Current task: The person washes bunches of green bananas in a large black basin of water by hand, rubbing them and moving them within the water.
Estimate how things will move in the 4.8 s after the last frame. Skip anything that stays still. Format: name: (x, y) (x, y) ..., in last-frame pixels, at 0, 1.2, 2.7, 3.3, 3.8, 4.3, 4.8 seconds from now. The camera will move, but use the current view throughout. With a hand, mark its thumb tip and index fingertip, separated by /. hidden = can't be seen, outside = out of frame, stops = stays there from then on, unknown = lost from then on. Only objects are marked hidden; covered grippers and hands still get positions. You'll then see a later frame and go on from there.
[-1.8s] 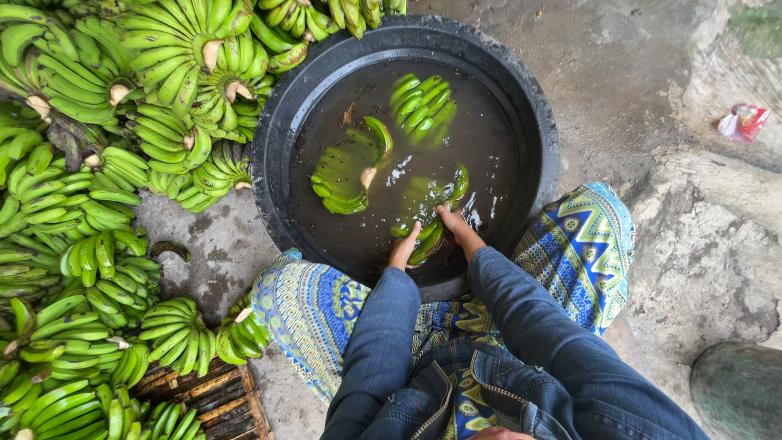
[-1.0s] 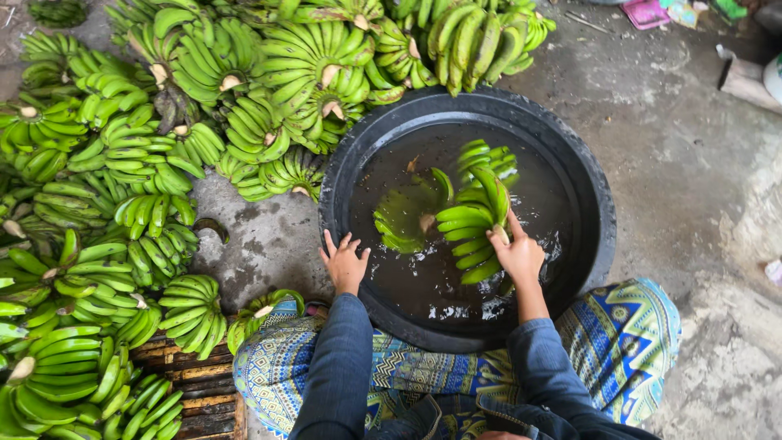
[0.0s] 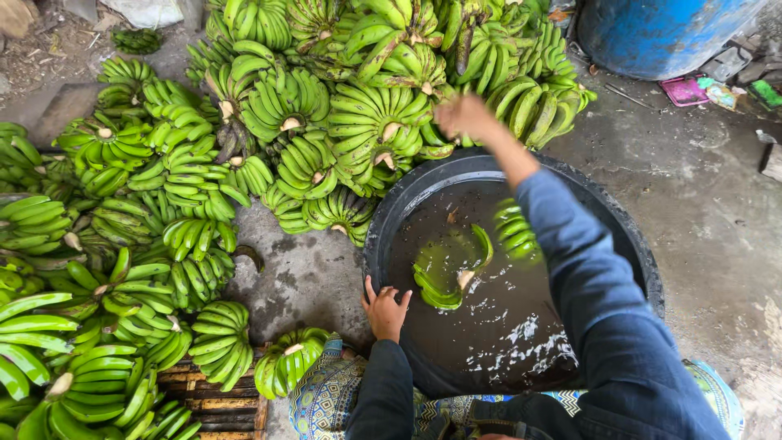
fan-shaped green banana bunch: (450, 266) (467, 277) (512, 309) (516, 302) stops
left hand: (408, 291)/(395, 291) (407, 282)/(398, 286) (469, 305)/(458, 305) (483, 313)/(481, 311) (474, 300)/(471, 296) (468, 305)/(467, 306) (476, 296)/(471, 298)
right hand: (441, 109)/(442, 118) (467, 282)/(469, 292) (507, 312)/(501, 322) (496, 319)/(515, 313) (498, 331)/(516, 311) (522, 303)/(528, 312) (519, 308)/(532, 307)

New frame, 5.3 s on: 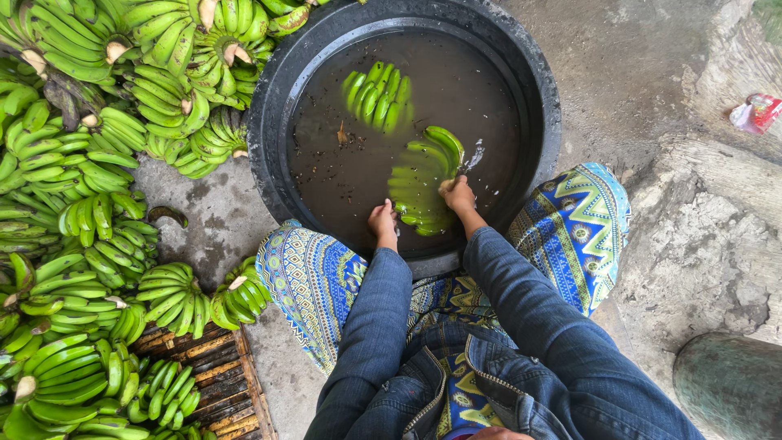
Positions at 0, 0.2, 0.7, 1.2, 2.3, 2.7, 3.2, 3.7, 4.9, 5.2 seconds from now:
fan-shaped green banana bunch: (424, 180) (423, 183) (422, 192) (423, 186) (427, 187) (419, 188) (425, 185) (415, 199) stops
left hand: (388, 191)/(391, 198) (383, 194)/(400, 201) (387, 200)/(404, 206) (376, 195)/(393, 202) (387, 190)/(397, 201) (387, 190)/(381, 186) (385, 190)/(385, 193) (385, 202)/(378, 191) (369, 200)/(379, 204) (370, 200)/(369, 207)
right hand: (436, 187)/(456, 179) (436, 187)/(454, 180) (431, 188)/(446, 185) (436, 188)/(441, 187) (451, 188)/(448, 189) (445, 190)/(444, 189) (436, 186)/(452, 174) (432, 192)/(438, 173) stops

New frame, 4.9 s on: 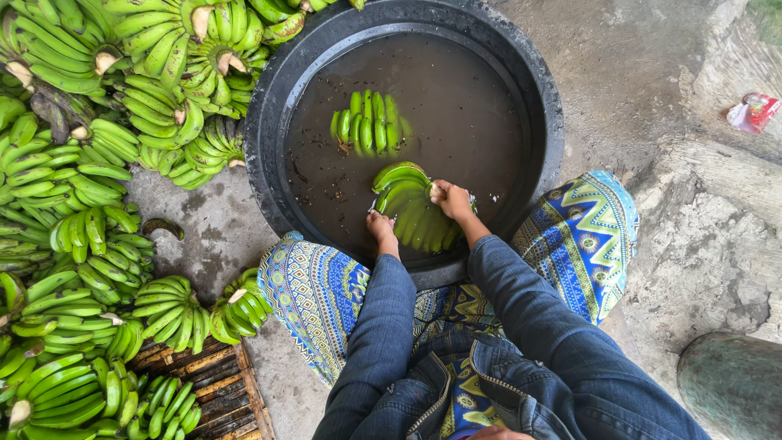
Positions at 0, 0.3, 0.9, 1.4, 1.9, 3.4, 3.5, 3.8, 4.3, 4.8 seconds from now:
fan-shaped green banana bunch: (413, 207) (412, 207) (415, 202) (425, 188) (422, 188) (434, 197) (436, 196) (438, 192) (434, 199) (431, 208)
left hand: (368, 204)/(378, 208) (369, 205)/(369, 211) (358, 195)/(351, 193) (377, 189)/(390, 186) (368, 198)/(395, 197) (388, 198)/(404, 199) (389, 193)/(397, 193) (392, 195)/(395, 192) (396, 196)/(392, 187) (399, 197)/(397, 194)
right hand: (429, 199)/(433, 179) (428, 199)/(432, 180) (432, 204)/(450, 175) (441, 198)/(450, 175) (438, 188)/(446, 190) (465, 164)/(463, 185) (472, 164)/(467, 187) (483, 171)/(470, 186) (468, 173)/(459, 188) (465, 173)/(452, 190)

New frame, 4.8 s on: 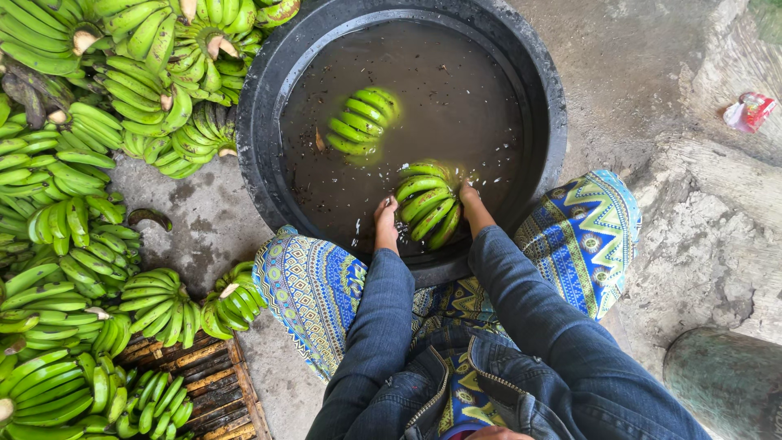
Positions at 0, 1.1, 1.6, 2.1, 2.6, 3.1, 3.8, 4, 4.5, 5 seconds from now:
fan-shaped green banana bunch: (429, 203) (433, 189) (439, 182) (440, 178) (441, 176) (429, 183) (426, 185) stops
left hand: (397, 192)/(395, 189) (391, 194)/(396, 195) (400, 196)/(405, 197) (410, 203)/(422, 205) (402, 199)/(403, 201) (375, 192)/(397, 188) (373, 187)/(382, 190) (385, 186)/(381, 189) (377, 192)/(385, 191) (383, 188)/(399, 201)
right hand: (464, 169)/(450, 185) (453, 168)/(449, 175) (466, 165)/(457, 169) (469, 164)/(456, 168) (467, 165)/(457, 170) (446, 170)/(441, 174) (465, 167)/(446, 179) (465, 169)/(450, 179) (443, 185)/(449, 172) (444, 184)/(444, 169)

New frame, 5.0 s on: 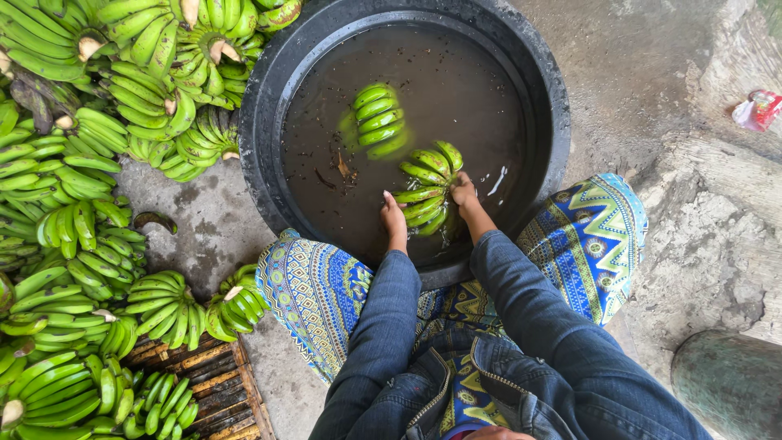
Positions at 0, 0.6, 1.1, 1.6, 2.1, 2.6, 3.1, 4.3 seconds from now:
fan-shaped green banana bunch: (429, 187) (425, 185) (426, 182) (431, 174) (433, 176) (428, 180) (430, 182) (436, 170)
left hand: (387, 188)/(403, 200) (390, 191)/(402, 189) (395, 187)/(393, 189) (381, 179)/(400, 174) (410, 177)/(410, 171) (417, 179)/(408, 173) (426, 189)/(422, 175) (412, 185)/(418, 187)
right hand: (448, 183)/(448, 168) (449, 182)/(447, 167) (453, 182)/(450, 170) (456, 176)/(453, 164) (467, 165)/(468, 165) (444, 181)/(439, 183) (448, 184)/(445, 179) (449, 179)/(469, 162)

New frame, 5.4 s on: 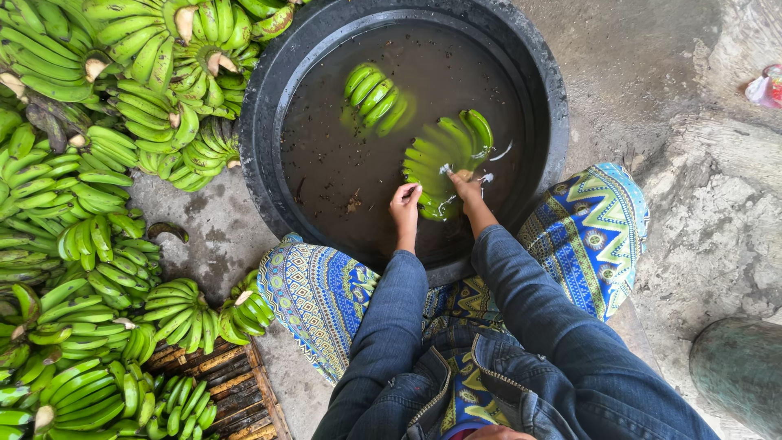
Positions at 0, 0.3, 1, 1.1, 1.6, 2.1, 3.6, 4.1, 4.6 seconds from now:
fan-shaped green banana bunch: (446, 163) (448, 161) (442, 165) (443, 165) (441, 164) (433, 171) (416, 203) (418, 197) (422, 197)
left hand: (420, 185)/(416, 182) (406, 188)/(397, 181) (407, 185)/(406, 183) (406, 187)/(406, 185) (394, 186)/(394, 182) (390, 189)/(388, 182) (364, 186)/(364, 191) (367, 178)/(372, 184) (381, 189)/(377, 189)
right hand: (448, 169)/(461, 170) (450, 169)/(462, 170) (449, 172)/(461, 169) (449, 172)/(461, 169) (453, 169)/(468, 168) (448, 174)/(460, 173) (431, 191)/(433, 178) (476, 166)/(497, 146) (479, 165)/(484, 144)

